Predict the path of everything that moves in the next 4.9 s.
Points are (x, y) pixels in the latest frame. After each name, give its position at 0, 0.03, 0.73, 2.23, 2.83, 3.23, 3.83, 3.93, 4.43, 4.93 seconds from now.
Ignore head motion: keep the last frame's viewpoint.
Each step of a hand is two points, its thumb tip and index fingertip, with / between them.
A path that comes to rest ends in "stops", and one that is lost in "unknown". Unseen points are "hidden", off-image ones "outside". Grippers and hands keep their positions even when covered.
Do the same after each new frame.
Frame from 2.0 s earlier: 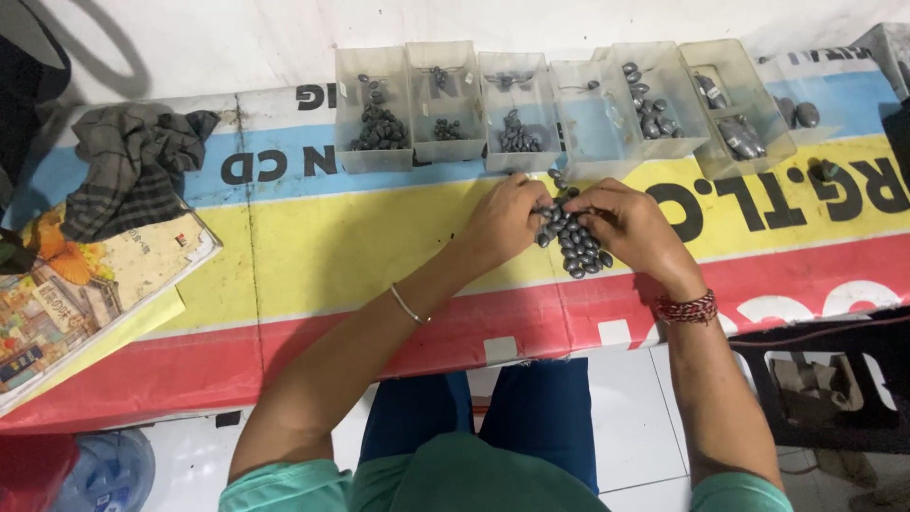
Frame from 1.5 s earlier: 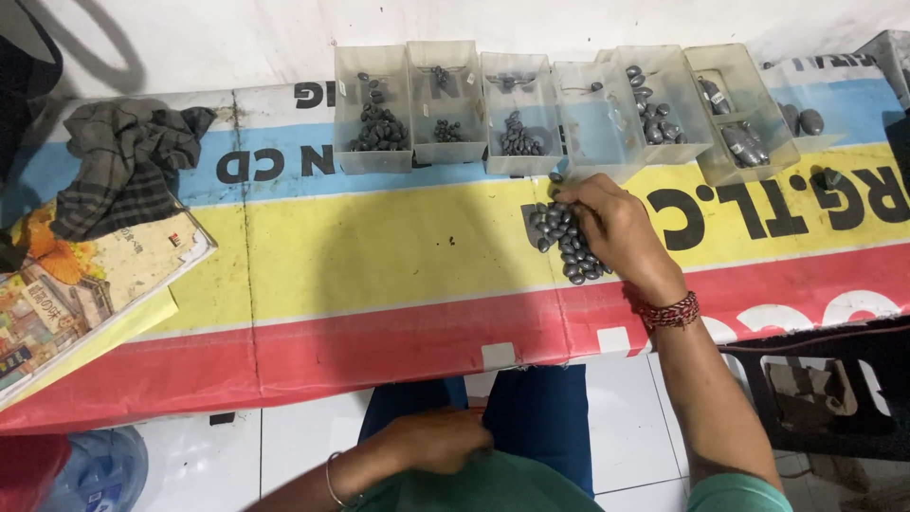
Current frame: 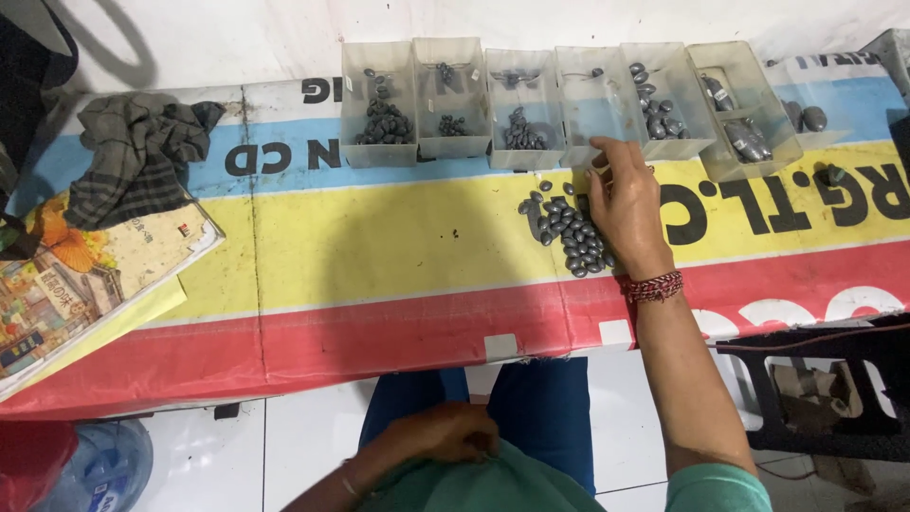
left hand: (486, 462)/(491, 458) (477, 466)/(488, 459) (502, 436)/(500, 445) (559, 178)/(562, 164) (566, 180)/(567, 163) (569, 178)/(571, 163) (547, 184)/(554, 155) (544, 184)/(554, 157) (540, 208)/(546, 187) (529, 187)/(534, 183)
right hand: (595, 171)/(592, 141) (595, 172)/(593, 141) (595, 172)/(593, 148) (568, 195)/(574, 171) (583, 180)/(588, 161) (585, 181)/(591, 164) (555, 186)/(554, 166) (561, 176)/(559, 159) (602, 134)/(595, 121) (548, 186)/(548, 186)

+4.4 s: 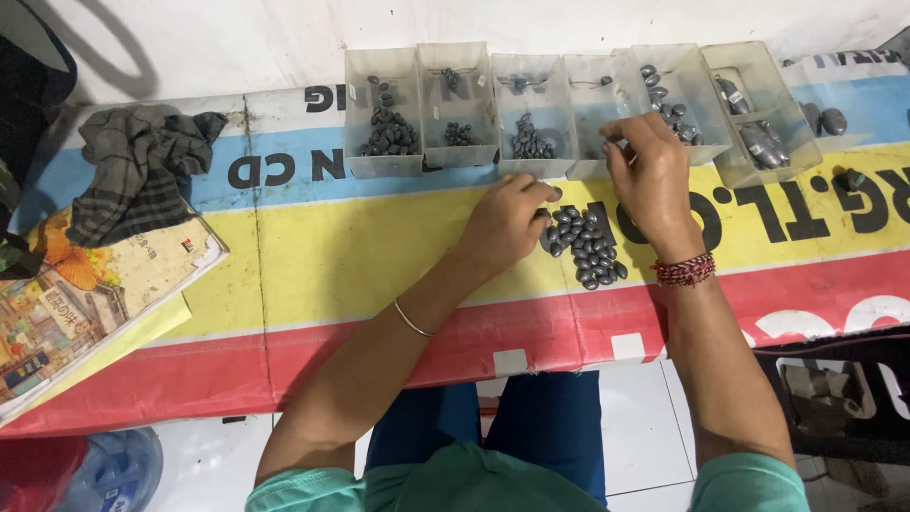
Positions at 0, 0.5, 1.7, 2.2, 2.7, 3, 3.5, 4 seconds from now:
small oval lead sinker: hidden (540, 198) (559, 174) hidden hidden hidden hidden hidden
small oval lead sinker: hidden (551, 195) (569, 177) (601, 157) hidden hidden hidden hidden
small oval lead sinker: hidden hidden hidden hidden hidden hidden (559, 220) (576, 185)
left hand: (548, 220)/(554, 199) (536, 198)/(541, 194) (555, 180)/(558, 162) (557, 195)/(566, 158) (557, 215)/(569, 211) (544, 222)/(551, 210) (540, 215)/(542, 206) (560, 191)/(565, 177)
right hand: (612, 145)/(604, 132) (556, 199)/(556, 199) (562, 184)/(572, 165) (593, 161)/(594, 150) (624, 147)/(625, 134) (578, 207)/(569, 200) (567, 228)/(558, 212) (581, 195)/(579, 170)

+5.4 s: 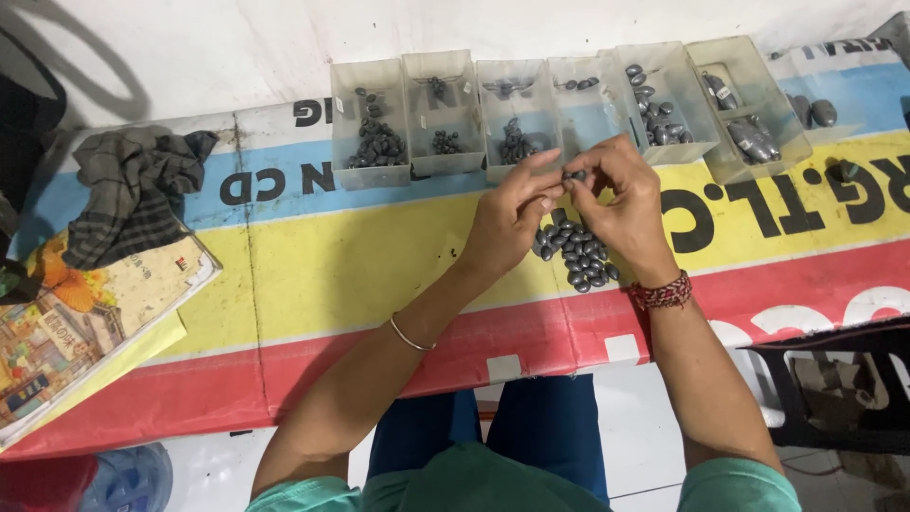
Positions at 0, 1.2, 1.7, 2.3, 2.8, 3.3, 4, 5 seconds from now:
small oval lead sinker: hidden (539, 209) (553, 188) (559, 188) hidden hidden hidden hidden
small oval lead sinker: hidden (558, 213) (563, 187) (569, 186) (579, 179) (620, 148) hidden hidden
small oval lead sinker: hidden hidden hidden hidden hidden hidden (531, 217) (561, 196)
left hand: (545, 197)/(557, 152) (537, 206)/(540, 200) (543, 186)/(551, 174) (551, 186)/(556, 176) (545, 191)/(549, 164) (541, 228)/(543, 213) (526, 221)/(527, 213) (557, 197)/(558, 182)
right hand: (568, 179)/(571, 163) (568, 217)/(568, 203) (564, 197)/(566, 171) (566, 196)/(574, 175) (572, 182)/(572, 170) (618, 147)/(626, 133) (579, 217)/(574, 202) (569, 209)/(571, 183)

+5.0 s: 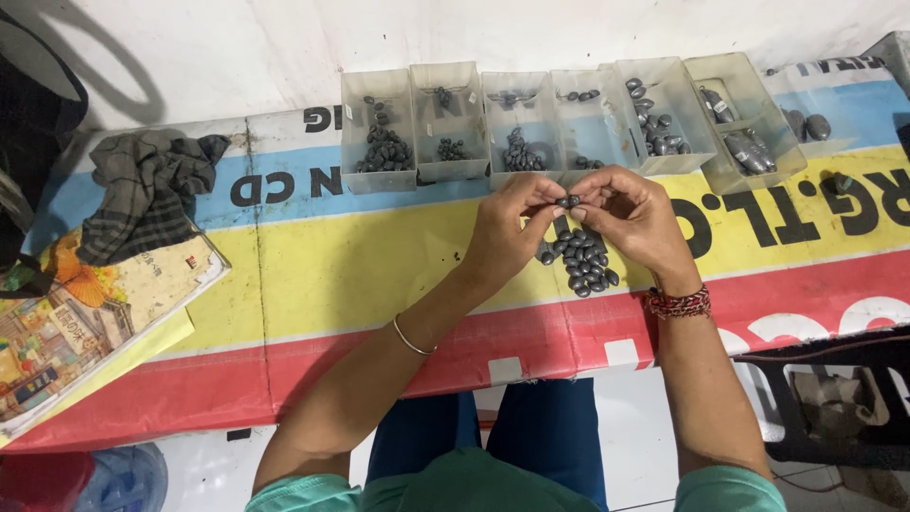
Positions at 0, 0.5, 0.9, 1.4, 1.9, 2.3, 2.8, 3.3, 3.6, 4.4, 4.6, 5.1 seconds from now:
small oval lead sinker: (563, 202) (557, 198) (576, 182) hidden hidden hidden hidden hidden hidden hidden hidden hidden
small oval lead sinker: (573, 201) (567, 200) (586, 180) hidden hidden hidden hidden hidden hidden hidden hidden hidden
small oval lead sinker: hidden hidden hidden hidden (537, 208) (550, 200) (561, 198) (563, 198) (559, 199) (614, 153) hidden hidden
small oval lead sinker: hidden hidden hidden hidden (554, 246) (572, 202) (573, 197) (575, 198) (571, 202) (625, 155) hidden hidden
left hand: (559, 204)/(561, 189) (555, 201)/(553, 180) (561, 215)/(557, 188) (542, 240)/(550, 225) (530, 212)/(544, 202) (554, 206)/(560, 178) (563, 202)/(568, 172) (562, 202)/(571, 178) (557, 204)/(564, 175) (560, 231)/(582, 209) (565, 249)/(581, 232) (554, 245)/(556, 229)
right hand: (571, 215)/(573, 190) (565, 212)/(565, 189) (572, 189)/(571, 170) (614, 168)/(614, 150) (561, 253)/(555, 240) (574, 215)/(574, 192) (573, 208)/(580, 190) (573, 208)/(585, 191) (564, 214)/(568, 189) (619, 157)/(621, 143) (619, 156)/(624, 136) (581, 234)/(575, 230)

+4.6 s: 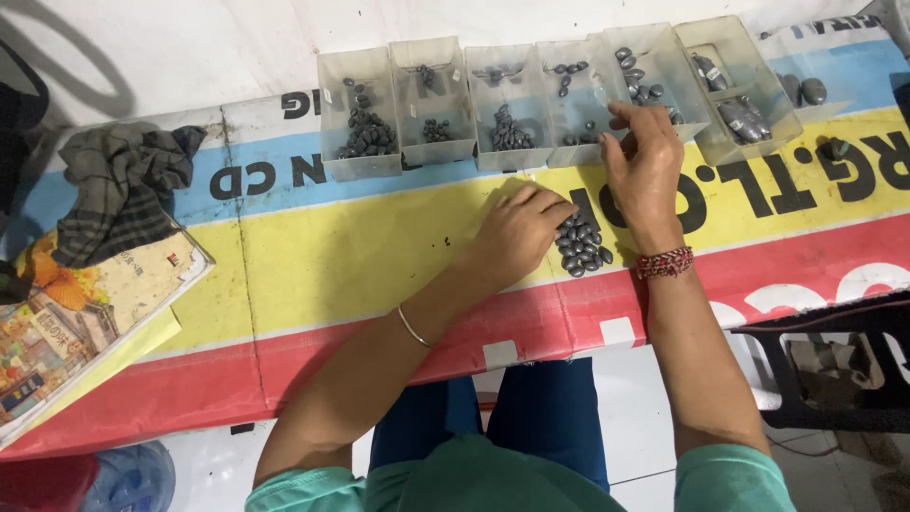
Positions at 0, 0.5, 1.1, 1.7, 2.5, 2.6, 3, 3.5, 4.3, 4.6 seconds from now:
small oval lead sinker: hidden (548, 218) (539, 199) (541, 185) stops
small oval lead sinker: hidden (563, 216) (550, 196) (551, 188) (555, 182) (556, 182) (557, 182) (556, 182) (556, 182) (552, 188)
left hand: (557, 229)/(572, 211) (545, 226)/(547, 209) (536, 204)/(542, 180) (540, 190)/(546, 164) (540, 186)/(548, 162) (540, 184)/(549, 163) (541, 185)/(551, 164) (539, 184)/(551, 165) (548, 188)/(550, 166) (553, 192)/(546, 161)
right hand: (608, 130)/(613, 109) (572, 213)/(565, 209) (556, 199)/(552, 183) (551, 201)/(549, 174) (553, 193)/(557, 168) (555, 192)/(559, 169) (556, 192)/(560, 169) (556, 190)/(563, 167) (554, 190)/(558, 167) (552, 197)/(550, 177)

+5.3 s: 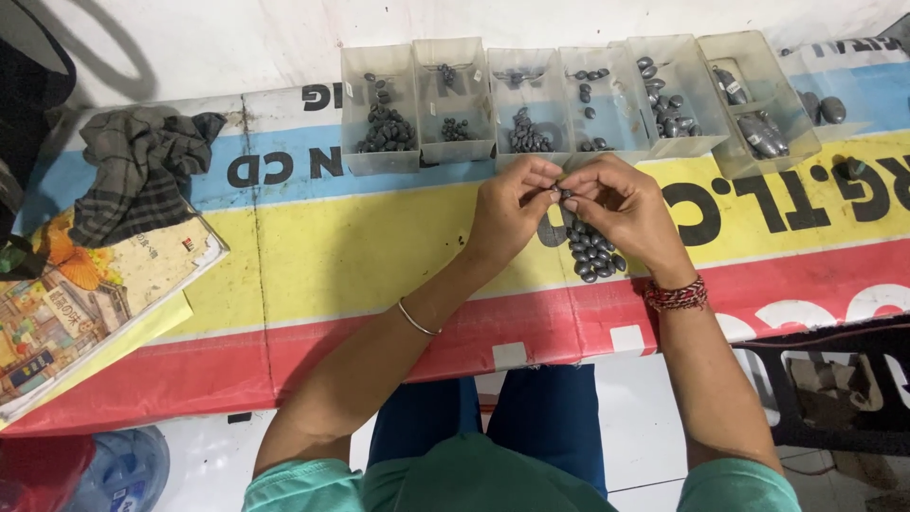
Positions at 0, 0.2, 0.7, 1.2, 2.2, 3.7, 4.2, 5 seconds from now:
small oval lead sinker: (564, 193) (565, 188) (598, 160) hidden hidden hidden hidden hidden
small oval lead sinker: hidden hidden hidden hidden (566, 232) (582, 188) stops
left hand: (559, 190)/(559, 169) (550, 191)/(558, 165) (558, 197)/(567, 161) (572, 216)/(585, 204) (548, 227)/(556, 212) (568, 192)/(581, 159) stops
right hand: (563, 203)/(561, 180) (561, 192)/(560, 177) (594, 161)/(589, 147) (628, 137)/(632, 119) (572, 242)/(571, 227) (580, 198)/(585, 175) (581, 197)/(589, 178) (579, 194)/(582, 174)

